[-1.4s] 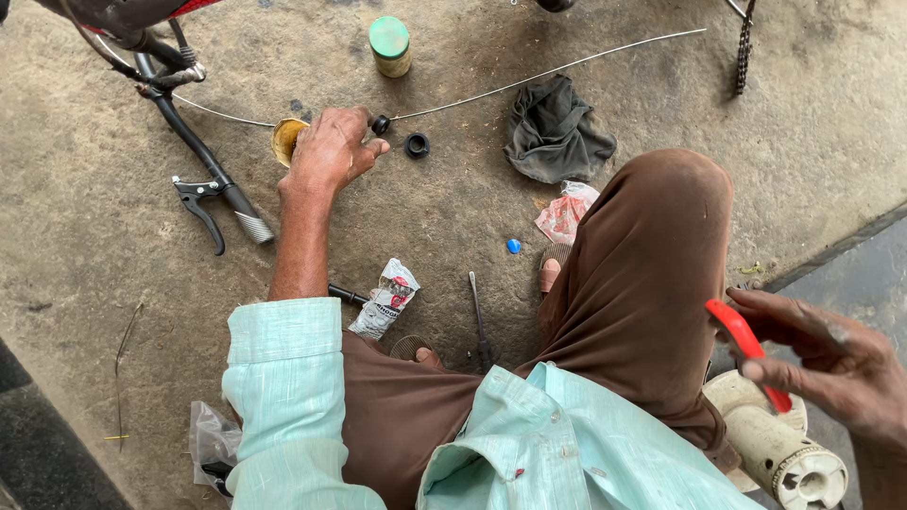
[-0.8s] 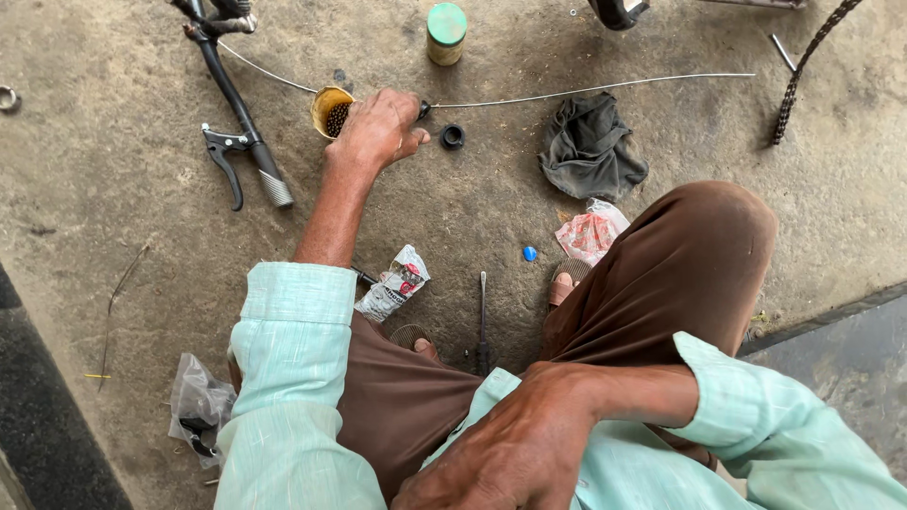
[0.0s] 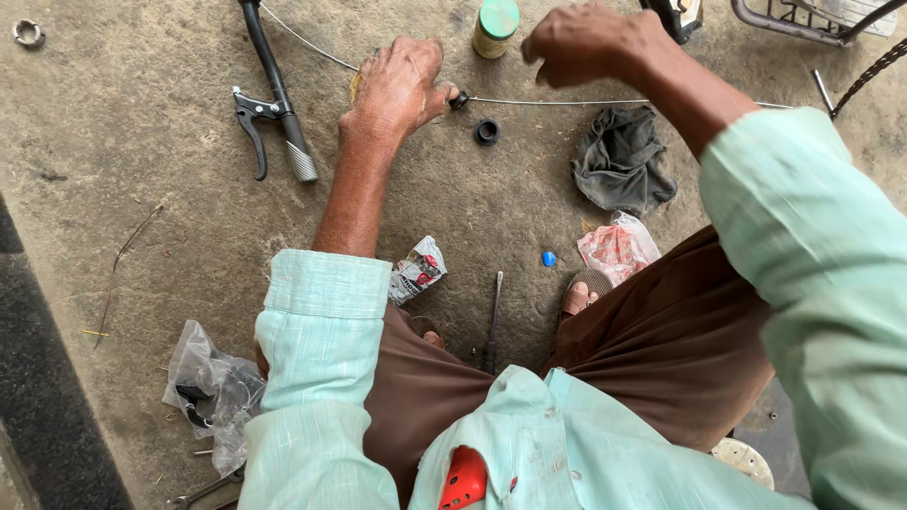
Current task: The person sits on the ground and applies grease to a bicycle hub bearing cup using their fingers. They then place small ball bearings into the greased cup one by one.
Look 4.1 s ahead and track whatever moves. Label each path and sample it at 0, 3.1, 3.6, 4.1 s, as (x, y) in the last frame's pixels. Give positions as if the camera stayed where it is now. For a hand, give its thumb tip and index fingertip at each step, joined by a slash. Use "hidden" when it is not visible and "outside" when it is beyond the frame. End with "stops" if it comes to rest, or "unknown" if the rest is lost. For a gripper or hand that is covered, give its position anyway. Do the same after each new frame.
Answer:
left hand: (454, 95)/(432, 64) (355, 69)/(329, 50) (335, 67)/(303, 46) (341, 254)/(323, 245)
right hand: (546, 75)/(548, 66) (712, 196)/(705, 188) (731, 316)/(729, 307) (667, 244)/(659, 231)

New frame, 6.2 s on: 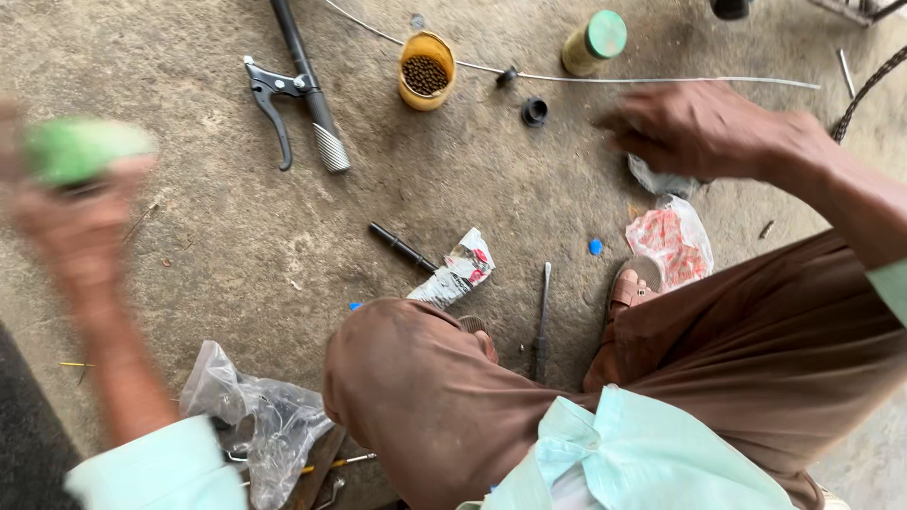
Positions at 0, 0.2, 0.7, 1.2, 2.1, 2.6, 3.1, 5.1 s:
small jar of yellow grease: (74, 167) (476, 102) (593, 77) (579, 42) (545, 68) (541, 34) (546, 58) (567, 173)
green jar lid: (88, 146) (504, 89) (646, 61) (619, 30) (612, 60) (606, 113) (640, 147) (640, 147)
black bearing cup: (506, 76) (506, 76) (506, 76) (506, 76) (506, 76) (506, 76) hidden (570, 31)
left hand: (204, 150)/(123, 101) (484, 136)/(471, 57) (613, 102)/(588, 40) (539, 7)/(544, 38) (525, 20)/(541, 72) (491, 1)/(530, 13) (512, 3)/(542, 50) (560, 35)/(566, 5)
right hand: (623, 150)/(605, 129) (601, 104)/(579, 63) (602, 68)/(598, 66) (606, 48)/(613, 3) (592, 74)/(586, 40) (598, 120)/(588, 82) (638, 65)/(575, 43) outside

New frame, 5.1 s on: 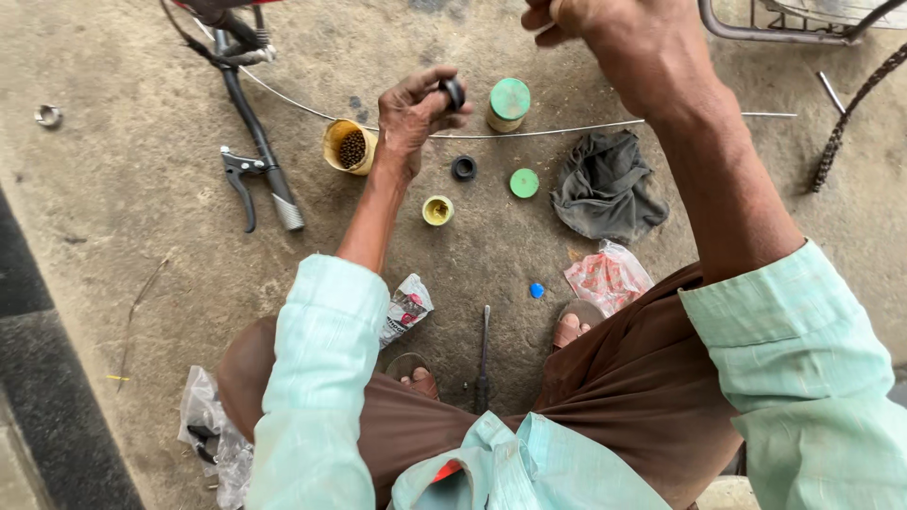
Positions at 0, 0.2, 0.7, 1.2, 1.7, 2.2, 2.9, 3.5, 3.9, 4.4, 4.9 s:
black bearing cup: (451, 95) (434, 68) (384, 76) (399, 85) (412, 78) (384, 73) (402, 86) (407, 89) (404, 90) (395, 86) (392, 78)
left hand: (441, 99)/(444, 74) (423, 73)/(430, 36) (352, 88)/(378, 40) (382, 104)/(388, 51) (389, 90)/(402, 55) (366, 98)/(362, 54) (388, 110)/(383, 66) (392, 106)/(387, 61) (382, 101)/(384, 56) (371, 100)/(383, 50) (383, 105)/(371, 61)
right hand: (550, 14)/outside (509, 62)/outside (504, 96)/outside (466, 125)/outside (425, 104)/outside (525, 57)/(477, 39) (485, 127)/(454, 89) (505, 100)/(432, 85) (506, 122)/(429, 99) (489, 136)/(417, 51) (468, 169)/(441, 31)

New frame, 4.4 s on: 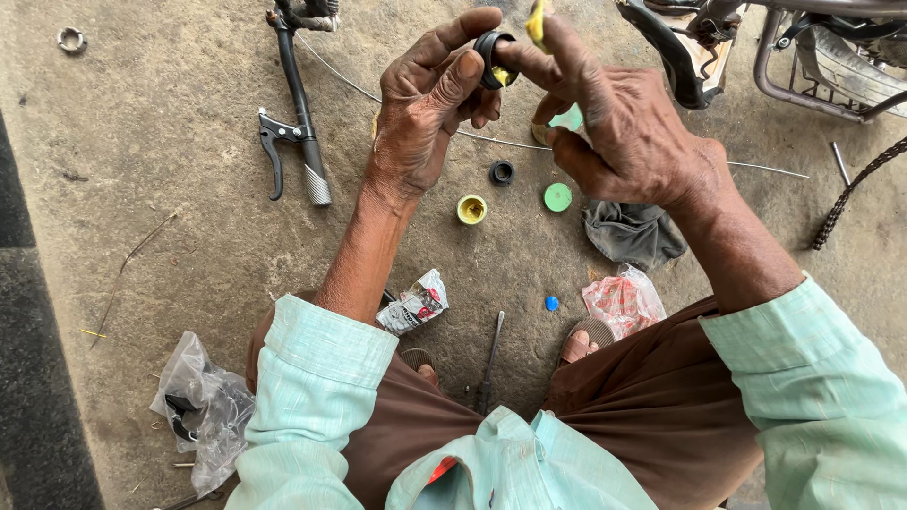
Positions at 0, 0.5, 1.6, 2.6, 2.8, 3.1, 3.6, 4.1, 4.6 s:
left hand: (472, 67)/(488, 23) (482, 75)/(481, 30) (475, 71)/(474, 16) (478, 85)/(485, 28) (477, 85)/(474, 31) (483, 89)/(469, 0) (483, 86)/(481, 34) (469, 74)/(473, 11) (467, 75)/(479, 14)
right hand: (571, 129)/(555, 21) (554, 154)/(556, 14) (535, 152)/(533, 60) (556, 144)/(555, 33) (570, 164)/(564, 26) (599, 124)/outside (606, 95)/outside (522, 164)/(549, 58) (566, 136)/(579, 27)

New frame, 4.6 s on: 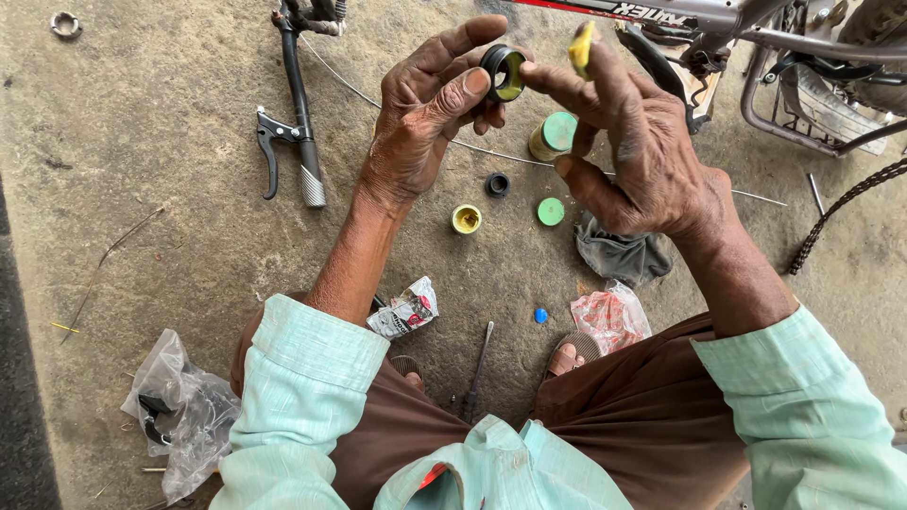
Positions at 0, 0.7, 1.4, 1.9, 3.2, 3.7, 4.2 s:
black bearing cup: (502, 74) (482, 65) (503, 64) (516, 67) (494, 61) (485, 49) (510, 47)
left hand: (480, 85)/(493, 28) (482, 94)/(485, 33) (482, 85)/(483, 23) (483, 85)/(487, 31) (494, 95)/(490, 43) (468, 80)/(472, 52) (482, 98)/(476, 37)
right hand: (571, 150)/(596, 45) (607, 141)/outside (594, 127)/(537, 84) (592, 127)/(531, 115) (578, 168)/(541, 129) (584, 169)/(573, 150) (538, 198)/(553, 178)

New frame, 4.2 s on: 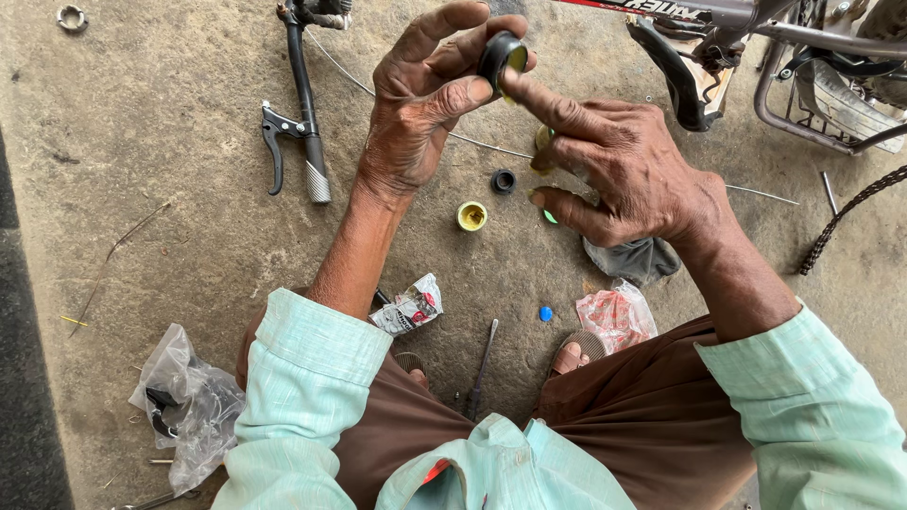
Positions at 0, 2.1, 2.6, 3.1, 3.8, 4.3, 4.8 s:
black bearing cup: (502, 61) (452, 188) (446, 197) stops
black flanged bearing cup: (503, 181) (503, 181) (506, 169) (609, 127) (535, 131) (525, 131) (511, 131)
left hand: (484, 91)/(478, 27) (441, 189)/(433, 146) (494, 176)/(489, 146) (546, 122)/(549, 97) (514, 112)/(519, 91) unknown

